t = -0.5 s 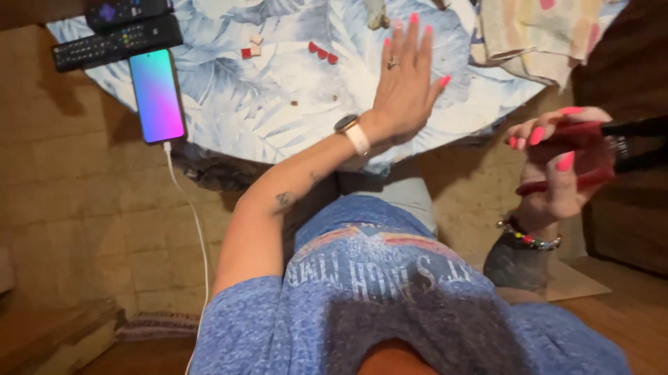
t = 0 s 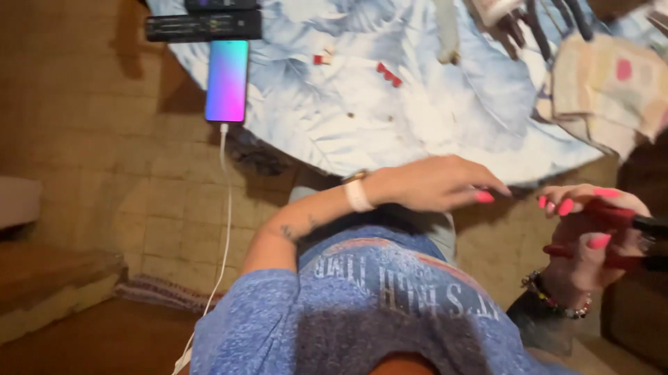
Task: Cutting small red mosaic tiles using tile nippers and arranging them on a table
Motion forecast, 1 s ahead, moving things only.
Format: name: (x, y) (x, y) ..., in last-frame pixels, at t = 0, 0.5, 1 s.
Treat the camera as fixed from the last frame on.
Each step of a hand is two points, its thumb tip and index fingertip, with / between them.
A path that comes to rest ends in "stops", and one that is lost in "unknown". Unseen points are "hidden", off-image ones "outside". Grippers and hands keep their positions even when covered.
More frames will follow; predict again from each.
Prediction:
red-handled tile nippers: (629, 239) (497, 121) (492, 112)
small red square mosaic tile: (317, 59) (317, 59) (349, 85)
left hand: (487, 198)/(508, 196) (300, 71)/(304, 44) (335, 77)/(334, 73)
right hand: (597, 233)/(605, 199) (474, 135)/(473, 121) (467, 129)/(468, 110)

